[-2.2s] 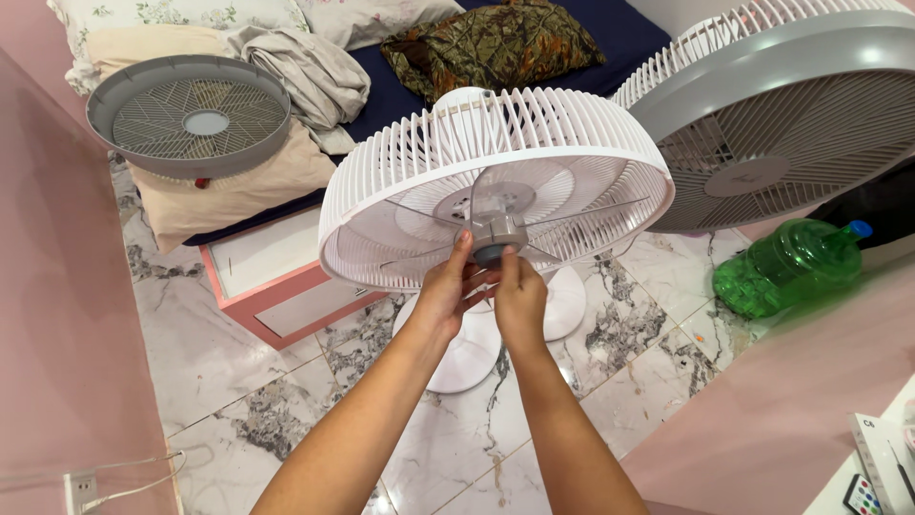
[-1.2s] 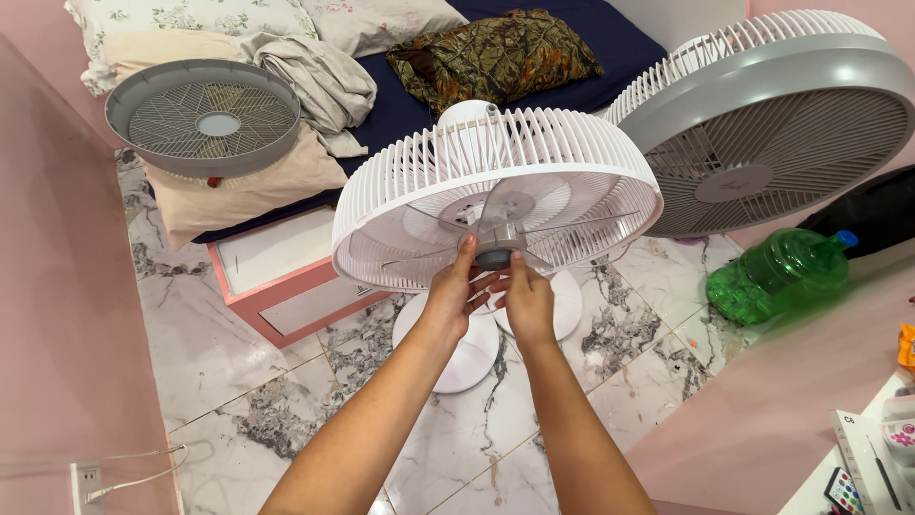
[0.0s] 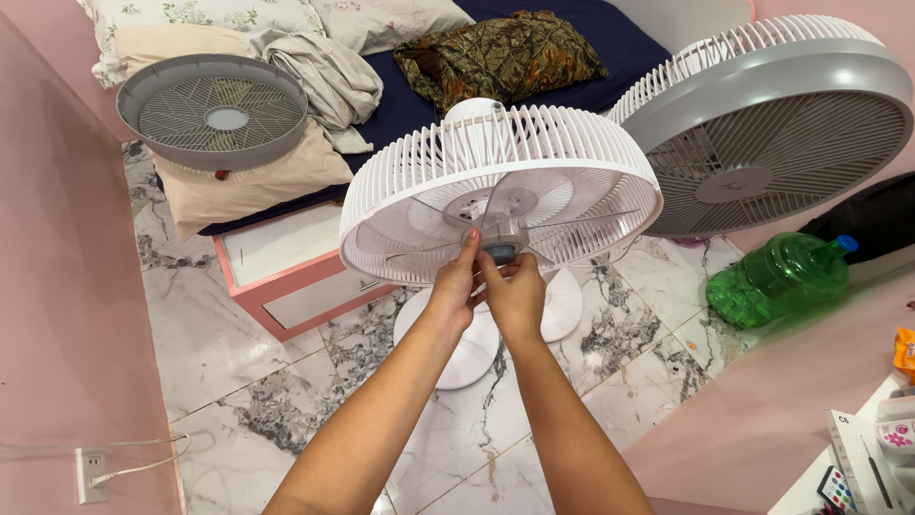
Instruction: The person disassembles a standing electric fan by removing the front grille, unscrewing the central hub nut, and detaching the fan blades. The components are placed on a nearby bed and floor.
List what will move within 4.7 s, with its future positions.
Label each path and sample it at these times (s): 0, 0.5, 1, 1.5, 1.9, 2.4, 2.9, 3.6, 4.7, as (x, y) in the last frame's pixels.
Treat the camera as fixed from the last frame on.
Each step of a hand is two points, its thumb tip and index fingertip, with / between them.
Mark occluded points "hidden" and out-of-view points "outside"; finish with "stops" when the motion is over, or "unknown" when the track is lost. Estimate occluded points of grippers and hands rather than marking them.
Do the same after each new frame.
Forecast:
right hand: (482, 256)/(504, 265) (485, 259)/(512, 259) (524, 253)/(494, 273) (507, 247)/(485, 266) (478, 261)/(508, 265) (509, 255)/(501, 270) (523, 252)/(477, 278) (517, 255)/(486, 277) (481, 258)/(510, 261)

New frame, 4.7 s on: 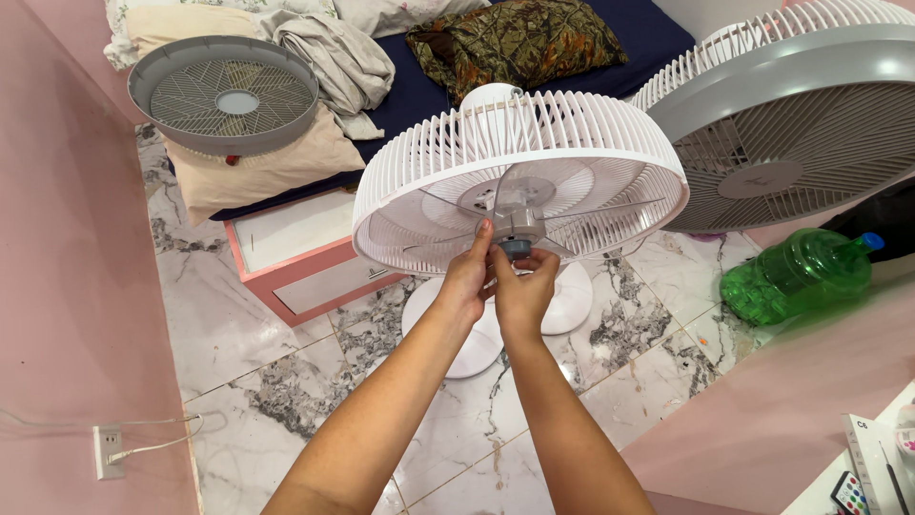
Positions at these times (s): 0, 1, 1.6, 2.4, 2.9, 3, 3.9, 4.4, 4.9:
dark gray hub nut: (515, 248) (508, 258) (522, 300) (454, 383) (248, 325) (209, 300) (284, 224) (325, 218) (306, 214)
left hand: (484, 223)/(500, 248) (483, 222)/(501, 251) (471, 227)/(490, 243) (459, 319)/(464, 320) (344, 303)/(343, 299) (325, 297)/(325, 292) (292, 249)/(301, 262) (290, 259)/(302, 273) (289, 246)/(301, 260)
right hand: (497, 250)/(526, 254) (522, 244)/(497, 263) (534, 278)/(510, 290) (474, 337)/(470, 307) (369, 311)/(366, 292) (344, 300)/(345, 283) (356, 269)/(363, 268) (383, 264)/(388, 261) (382, 280)/(388, 279)

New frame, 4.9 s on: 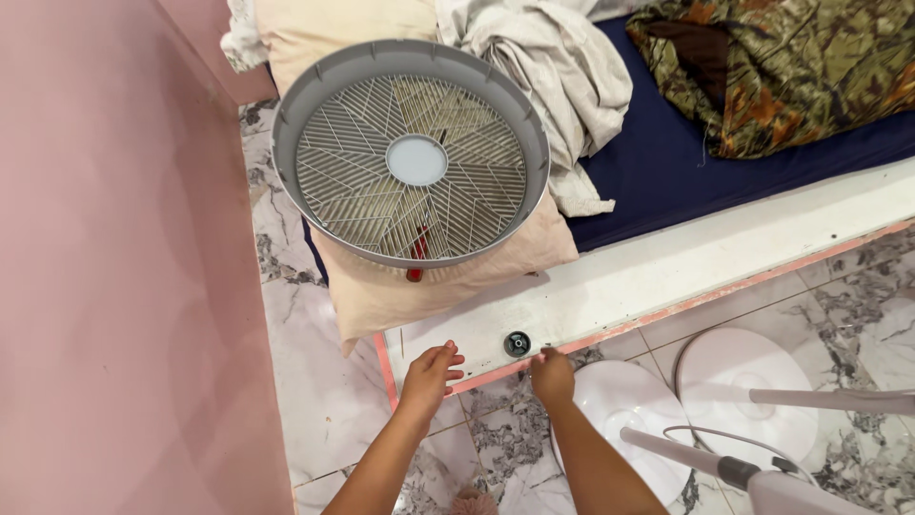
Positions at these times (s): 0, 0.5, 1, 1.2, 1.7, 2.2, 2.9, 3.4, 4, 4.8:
gray round fan grille: (412, 156) (412, 156) (412, 156) (412, 156) (412, 156) (379, 121) (399, 109) (586, 48) hidden hidden
left hand: (451, 343)/(458, 352) (451, 349)/(461, 357) (491, 375)/(499, 383) (515, 379)/(521, 385) (494, 308)/(502, 319) (415, 207)/(416, 232) (409, 234)/(418, 230) (462, 272)/(487, 285) (697, 354)/(719, 294) unknown
right hand: (538, 355)/(542, 349) (533, 416)/(538, 409) (595, 487)/(575, 462) outside outside (563, 384)/(537, 361) (564, 339)/(547, 323) (723, 331)/(719, 302) outside unknown

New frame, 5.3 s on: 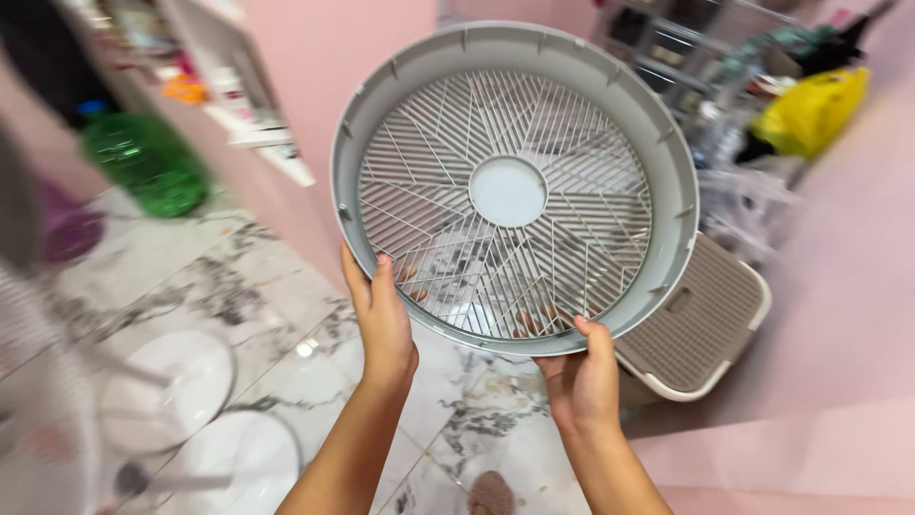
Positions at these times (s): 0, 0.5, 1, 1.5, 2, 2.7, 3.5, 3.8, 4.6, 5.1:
gray round fan grille: (512, 190) (648, 188) (658, 201) (663, 205) (658, 226) (621, 278) hidden hidden hidden hidden
left hand: (384, 261)/(356, 233) (529, 230)/(512, 212) (561, 245)/(548, 236) (573, 246)/(561, 233) (569, 272)/(550, 256) (342, 349)/(341, 344) outside outside outside outside
right hand: (581, 321)/(562, 299) (647, 301)/(626, 299) (653, 291)/(645, 294) (656, 303)/(645, 305) (649, 323)/(638, 329) (480, 281)/(461, 295) outside/(59, 453) outside outside/(20, 511) outside/(38, 509)

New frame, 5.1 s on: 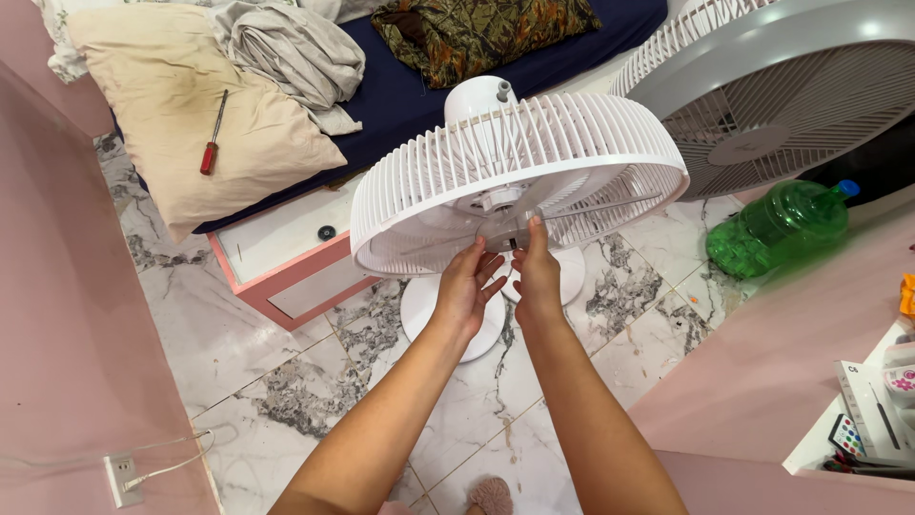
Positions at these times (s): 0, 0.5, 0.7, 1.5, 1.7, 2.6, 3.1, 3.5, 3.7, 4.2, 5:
left hand: (476, 240)/(488, 245) (477, 238)/(479, 253) (479, 234)/(484, 247) (453, 250)/(467, 247) (462, 243)/(479, 244) (489, 227)/(501, 242) (502, 256)/(490, 248) (507, 255)/(488, 260) (506, 254)/(485, 257) (511, 254)/(475, 249) (463, 245)/(469, 233)
right hand: (539, 222)/(517, 241) (548, 232)/(483, 259) (543, 241)/(501, 260) (521, 265)/(526, 240) (519, 262)/(519, 242) (512, 243)/(530, 231) (508, 226)/(522, 233) (521, 224)/(515, 236) (520, 224)/(508, 236) (539, 224)/(500, 232) (554, 223)/(495, 242)

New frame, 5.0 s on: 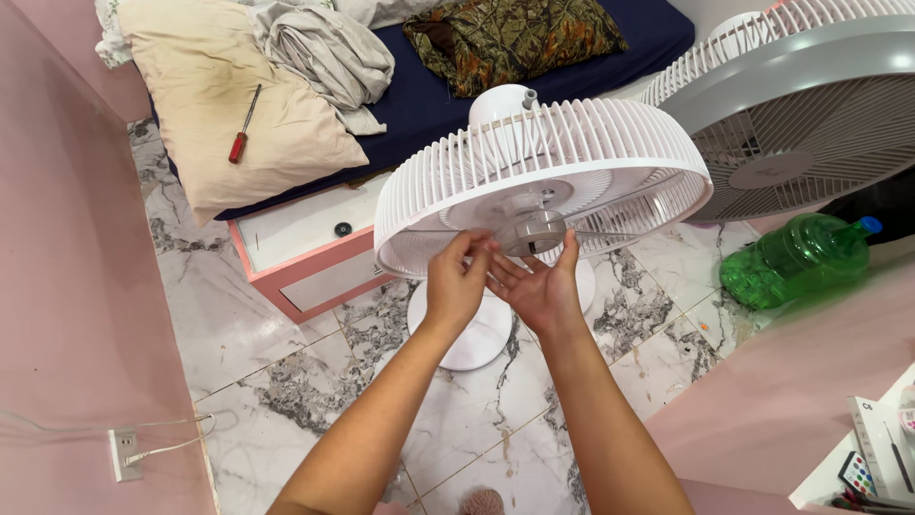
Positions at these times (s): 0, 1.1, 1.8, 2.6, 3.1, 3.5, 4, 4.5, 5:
clear plastic fan blades: (533, 230) (535, 233) (530, 240) (530, 235) (547, 239) (550, 241) (553, 239) (549, 240) (530, 244)
left hand: (482, 248)/(488, 237) (509, 222)/(498, 215) (504, 222)/(504, 201) (490, 254)/(476, 234) (533, 262)/(540, 229) (533, 250)/(527, 233) (534, 243)/(536, 218) (527, 249)/(535, 211) (526, 271)/(535, 268)
right hand: (573, 232)/(513, 249) (495, 242)/(569, 221) (495, 245)/(561, 229) (518, 264)/(566, 243) (526, 266)/(528, 273) (531, 267)/(532, 267) (535, 259)/(524, 268) (533, 261)/(527, 265) (555, 263)/(568, 256)

